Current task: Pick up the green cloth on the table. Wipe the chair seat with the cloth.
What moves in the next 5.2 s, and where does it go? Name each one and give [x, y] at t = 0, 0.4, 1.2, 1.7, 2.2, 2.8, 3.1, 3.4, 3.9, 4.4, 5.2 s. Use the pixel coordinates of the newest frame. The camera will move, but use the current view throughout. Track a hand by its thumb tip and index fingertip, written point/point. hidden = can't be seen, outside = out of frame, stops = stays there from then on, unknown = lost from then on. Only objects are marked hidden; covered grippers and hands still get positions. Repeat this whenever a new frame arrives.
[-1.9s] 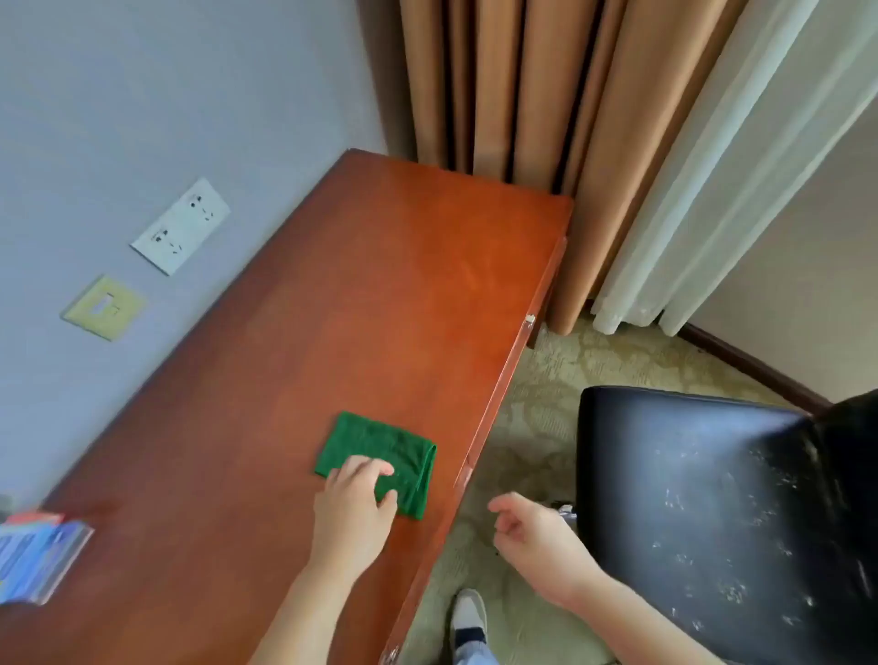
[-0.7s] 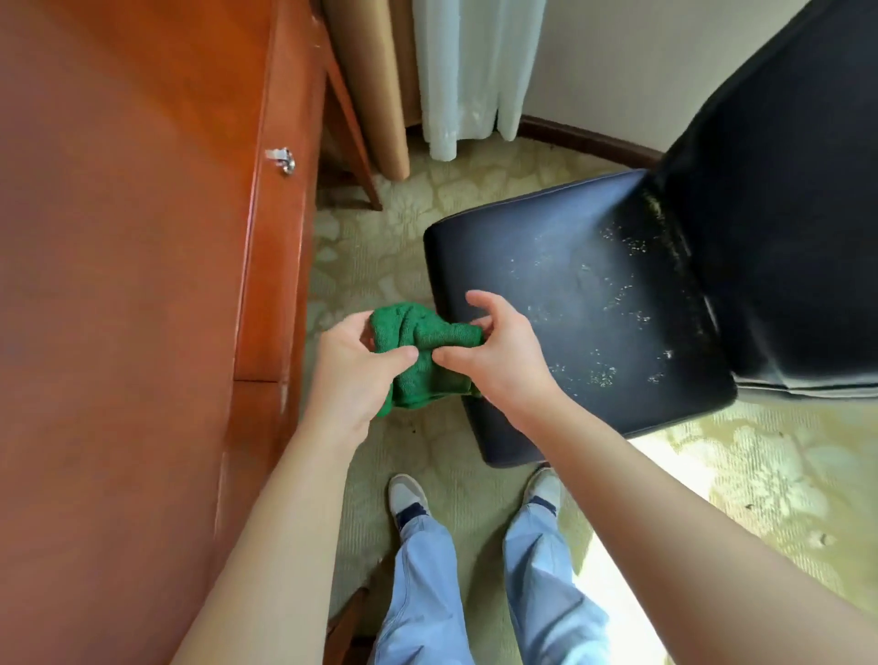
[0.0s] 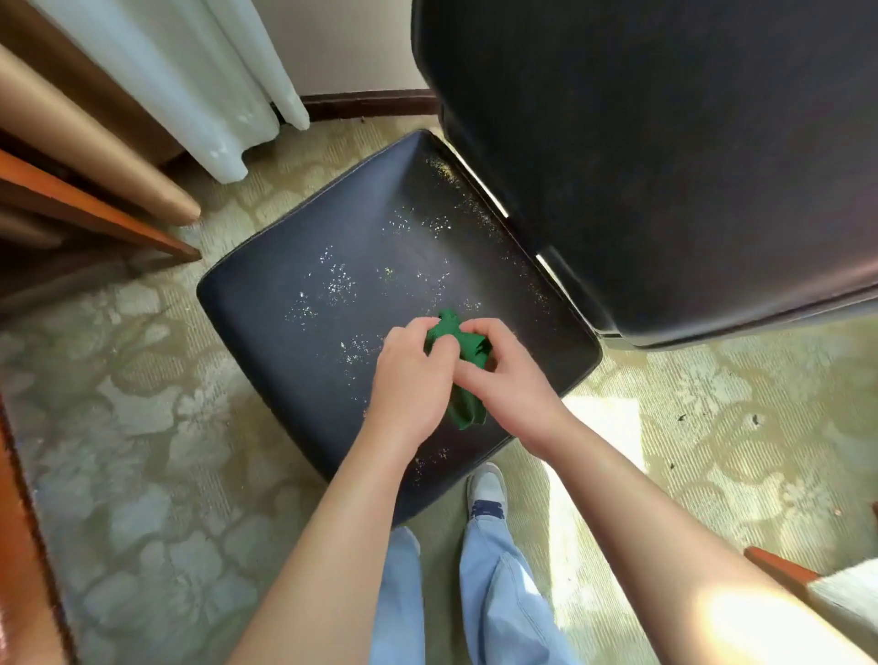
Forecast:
green cloth: [460, 359] [424, 297] [439, 185] [405, 263] [452, 161] [401, 168] [377, 223] [401, 146] [399, 175] [396, 211] [334, 255]
black leather swivel chair: [508, 254] [508, 254] [507, 313] [517, 275] [501, 307] [497, 308] [527, 268] [505, 301] [497, 312] [526, 258] [503, 261]
left hand: [449, 336]/[450, 319] [397, 276]/[421, 274] [363, 244]/[344, 206] [362, 248]/[344, 209] [341, 236]/[333, 193] [336, 245]/[328, 201] [336, 245]/[327, 201] [339, 240]/[332, 196] [347, 235]/[344, 191] [338, 237]/[330, 200] [255, 303]/[249, 276]
right hand: [439, 360]/[453, 333] [425, 301]/[438, 260] [452, 205]/[454, 173] [422, 274]/[406, 255] [463, 182]/[470, 156] [420, 181]/[405, 162] [404, 230]/[375, 211] [425, 163]/[411, 141] [420, 191]/[400, 169] [420, 223]/[396, 197] [362, 260]/[330, 249]

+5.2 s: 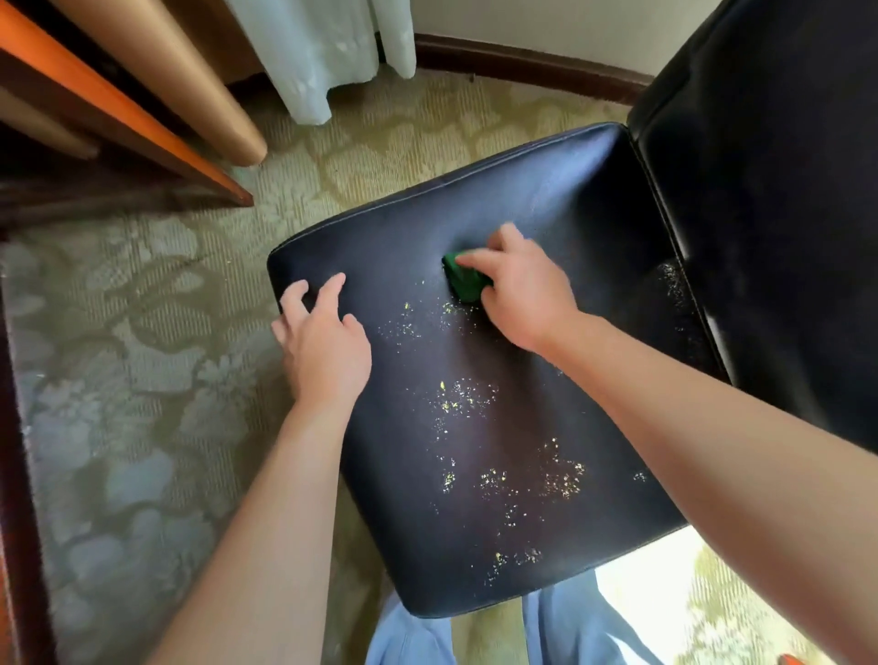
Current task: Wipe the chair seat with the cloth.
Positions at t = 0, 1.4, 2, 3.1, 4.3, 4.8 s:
green cloth: [465, 277] [411, 376] [403, 434] [564, 362] [489, 431] [645, 262]
black leather swivel chair: [617, 295] [580, 324] [562, 341] [650, 324] [642, 343] [639, 340]
left hand: [342, 316]/[338, 275] [322, 369]/[325, 320] [308, 399]/[313, 328] [443, 376]/[440, 328] [436, 338]/[459, 295] [535, 354]/[539, 291]
right hand: [496, 288]/[454, 263] [451, 371]/[396, 371] [440, 429]/[391, 440] [588, 382]/[563, 339] [518, 435]/[472, 410] [664, 268]/[647, 235]

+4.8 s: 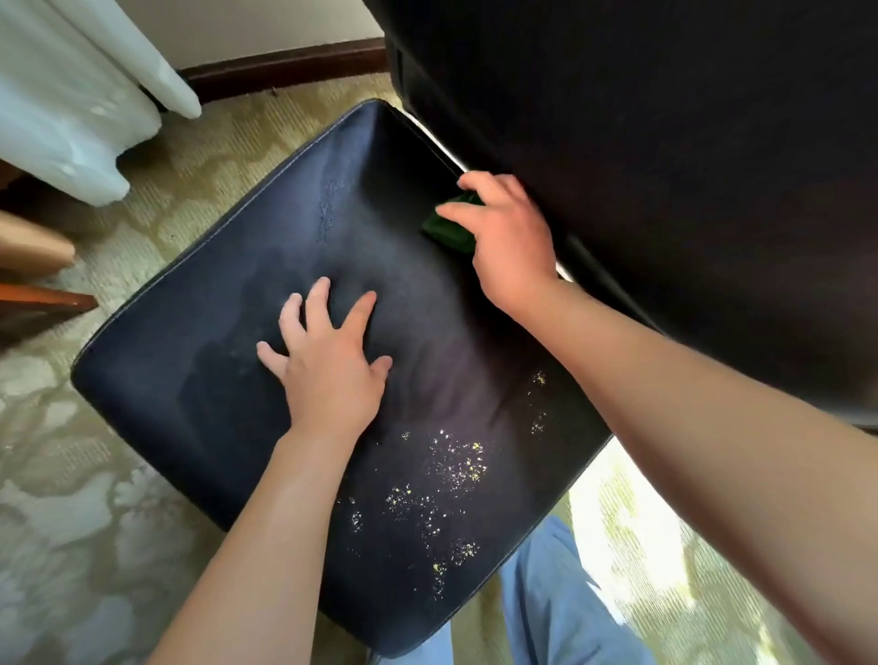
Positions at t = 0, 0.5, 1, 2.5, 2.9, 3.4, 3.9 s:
green cloth: [451, 226] [479, 336] [534, 324] [632, 370] [520, 408] [469, 464] [407, 475]
black leather swivel chair: [480, 302] [491, 283] [488, 305] [498, 305] [507, 306] [511, 308] [495, 315]
left hand: [388, 356]/[367, 293] [393, 356]/[370, 291] [393, 356]/[376, 290] [435, 398]/[434, 338] [435, 399]/[435, 338] [426, 387]/[431, 339] [289, 465]/[250, 426]
right hand: [467, 227]/[443, 199] [512, 342]/[476, 307] [556, 352]/[543, 305] [642, 394]/[643, 356] [533, 429]/[522, 382] [487, 478]/[466, 432] [425, 486]/[396, 450]

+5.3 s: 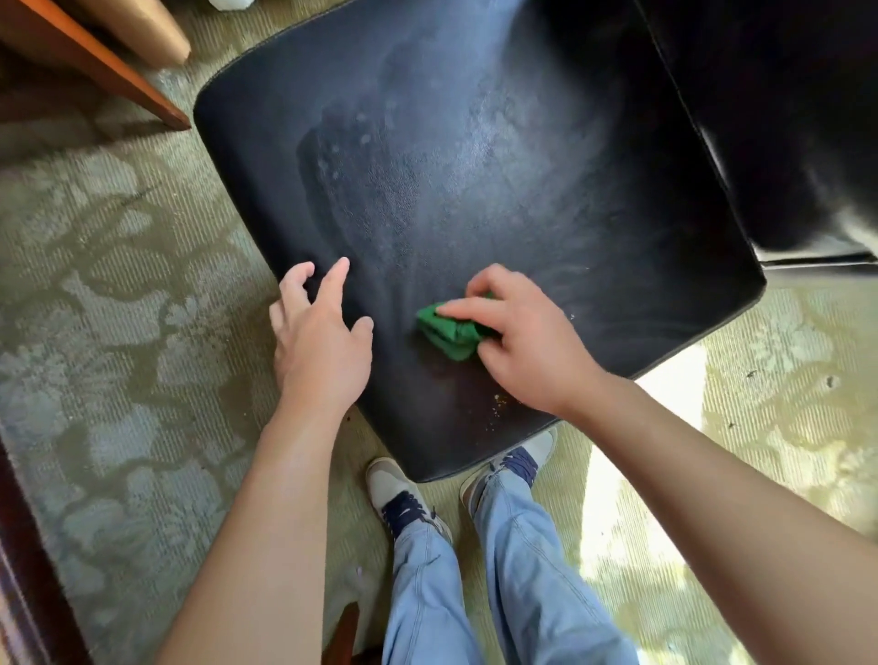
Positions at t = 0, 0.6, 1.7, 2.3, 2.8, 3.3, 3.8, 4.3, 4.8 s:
green cloth: [451, 330] [470, 373] [482, 305] [524, 312] [594, 360] [504, 409] [472, 500] [463, 511] [554, 368]
black leather swivel chair: [590, 185] [592, 195] [583, 179] [583, 178] [587, 187] [576, 206] [572, 193] [569, 203] [589, 174]
left hand: [361, 312]/[339, 256] [395, 329]/[378, 277] [371, 365]/[391, 318] [368, 383]/[393, 318] [396, 395]/[416, 342] [411, 395]/[421, 346] [390, 424]/[411, 363] [385, 425]/[418, 370] [439, 385]/[425, 361]
right hand: [491, 336]/[439, 311] [492, 395]/[469, 350] [519, 316]/[475, 281] [553, 337]/[523, 293] [608, 388]/[601, 334] [528, 439]/[508, 386] [507, 501]/[462, 490] [496, 510]/[461, 510] [583, 391]/[547, 350]

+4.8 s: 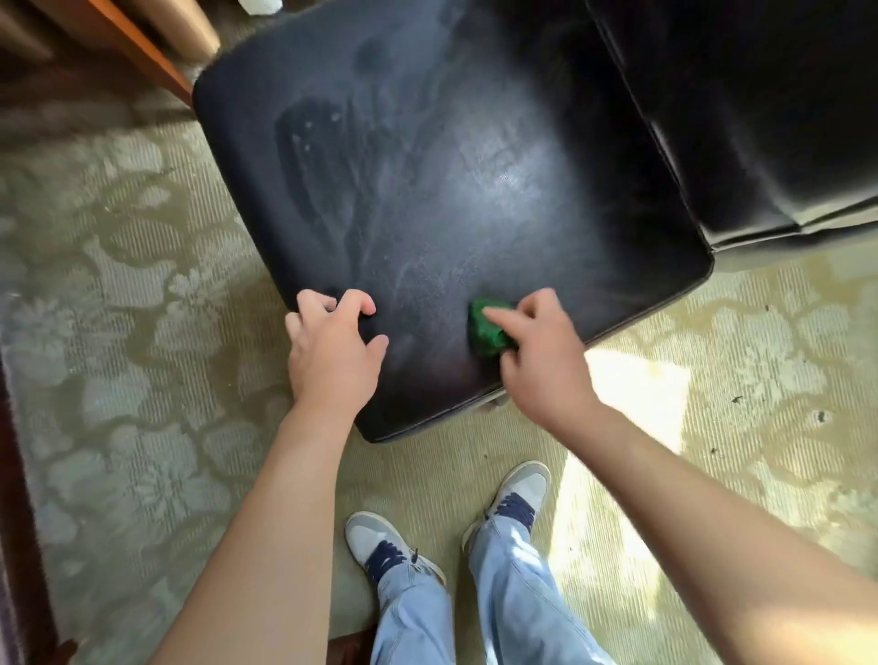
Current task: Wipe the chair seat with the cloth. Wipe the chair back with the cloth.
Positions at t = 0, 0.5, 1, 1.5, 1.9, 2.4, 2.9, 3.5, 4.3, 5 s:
green cloth: [490, 326] [555, 234] [473, 252] [525, 193] outside hidden hidden hidden hidden hidden
black leather swivel chair: [562, 171] [582, 155] [578, 163] [563, 135] [583, 42] [583, 42] outside outside outside outside
left hand: [382, 334]/[370, 310] [413, 238]/[398, 186] [430, 239]/[416, 174] [432, 252]/[421, 186] outside unknown
right hand: [514, 349]/[485, 310] [576, 252]/[564, 206] [499, 268]/[472, 229] [540, 216]/[525, 165] outside unknown

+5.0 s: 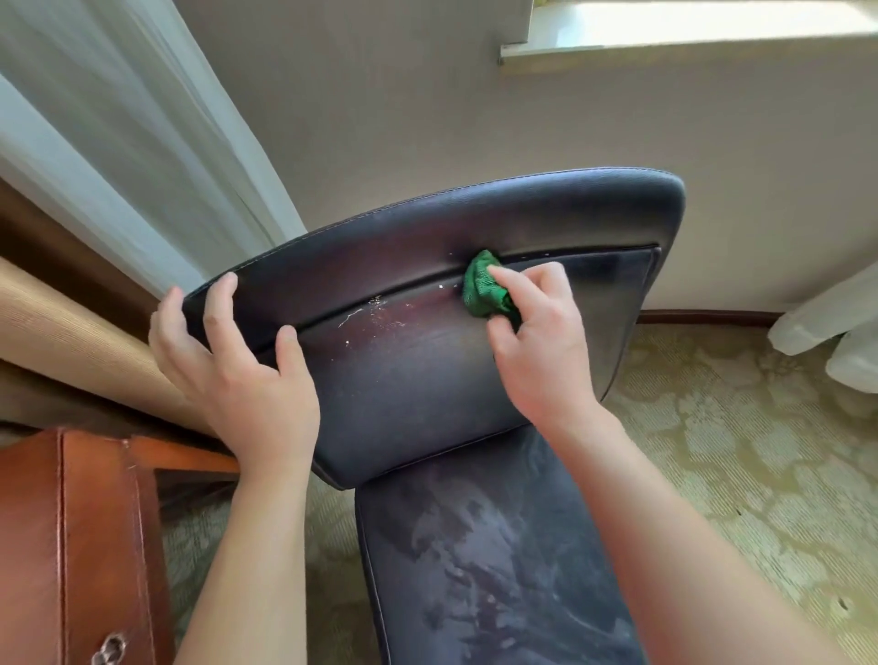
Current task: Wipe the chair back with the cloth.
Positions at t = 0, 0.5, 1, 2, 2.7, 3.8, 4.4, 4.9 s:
green cloth: [487, 287] [593, 273] [486, 286] [577, 265] [551, 292] [475, 288] [432, 284] [429, 311]
black leather swivel chair: [453, 425] [471, 426] [467, 425] [464, 423] [468, 422] [478, 421] [470, 422] [464, 423]
left hand: [284, 328]/[232, 281] [291, 321]/[237, 274] [285, 318]/[230, 272] [304, 309]/[253, 266] [315, 303]/[266, 251] [325, 305]/[280, 244] stops
right hand: [503, 316]/[490, 269] [609, 291]/[599, 251] [508, 303]/[479, 263] [589, 276]/[578, 244] [557, 315]/[553, 264] [493, 309]/[479, 277] [447, 306]/[443, 295] [441, 335]/[421, 302]

